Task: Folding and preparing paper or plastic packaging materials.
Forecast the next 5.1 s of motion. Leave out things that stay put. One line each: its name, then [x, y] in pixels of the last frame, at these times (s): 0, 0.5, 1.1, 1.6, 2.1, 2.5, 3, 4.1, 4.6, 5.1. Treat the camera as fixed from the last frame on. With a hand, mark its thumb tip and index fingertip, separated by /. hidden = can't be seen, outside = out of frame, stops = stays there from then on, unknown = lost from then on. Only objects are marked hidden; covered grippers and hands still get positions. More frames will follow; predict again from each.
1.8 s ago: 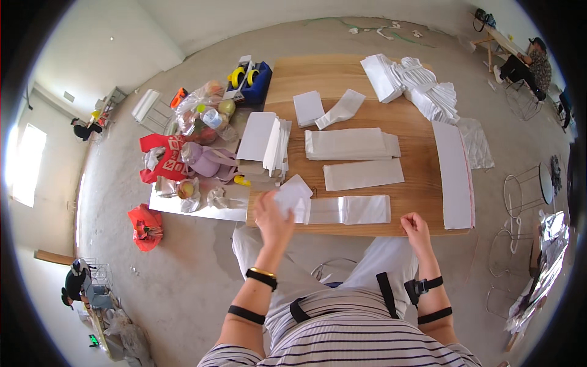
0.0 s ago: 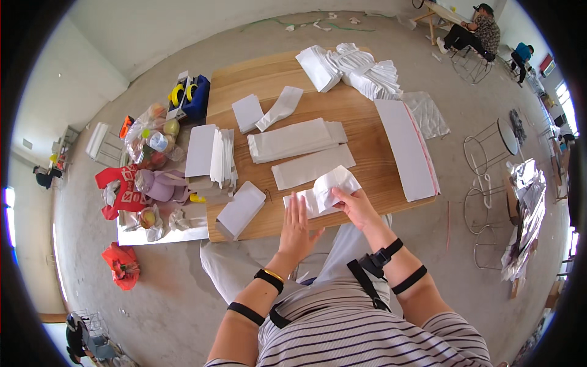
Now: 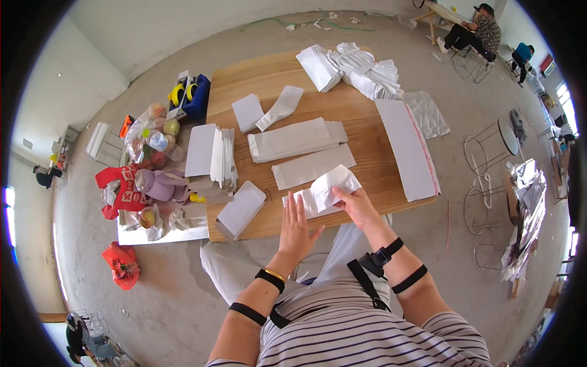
long white paper sleeve: [322, 195] [323, 198] [325, 199] [335, 198] [335, 197] [333, 198] [325, 199] [323, 200] [336, 196] [341, 196]
right hand: [335, 187]/[332, 180] [339, 189]/[334, 188] [346, 193]/[341, 193] [376, 195]/[373, 200] [318, 226]/[313, 199] [317, 222]/[314, 195] [317, 214]/[319, 208] [302, 220]/[300, 194] [353, 192]/[362, 170] [358, 204]/[362, 191]

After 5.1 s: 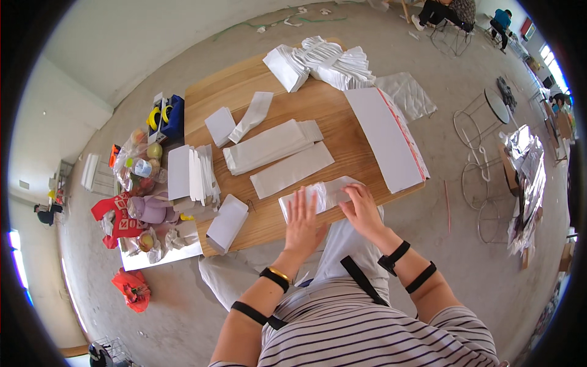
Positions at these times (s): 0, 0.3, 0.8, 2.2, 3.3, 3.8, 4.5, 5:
left hand: [325, 224]/[312, 191] [309, 228]/[296, 200] [305, 232]/[290, 205] [288, 217]/[283, 216] [289, 214]/[283, 212] [289, 206]/[285, 201] [286, 205]/[283, 204] [285, 203]/[282, 203]
right hand: [341, 202]/[344, 187] [328, 198]/[334, 193] [324, 193]/[331, 192] [331, 192]/[332, 186] [315, 184]/[316, 185] stops

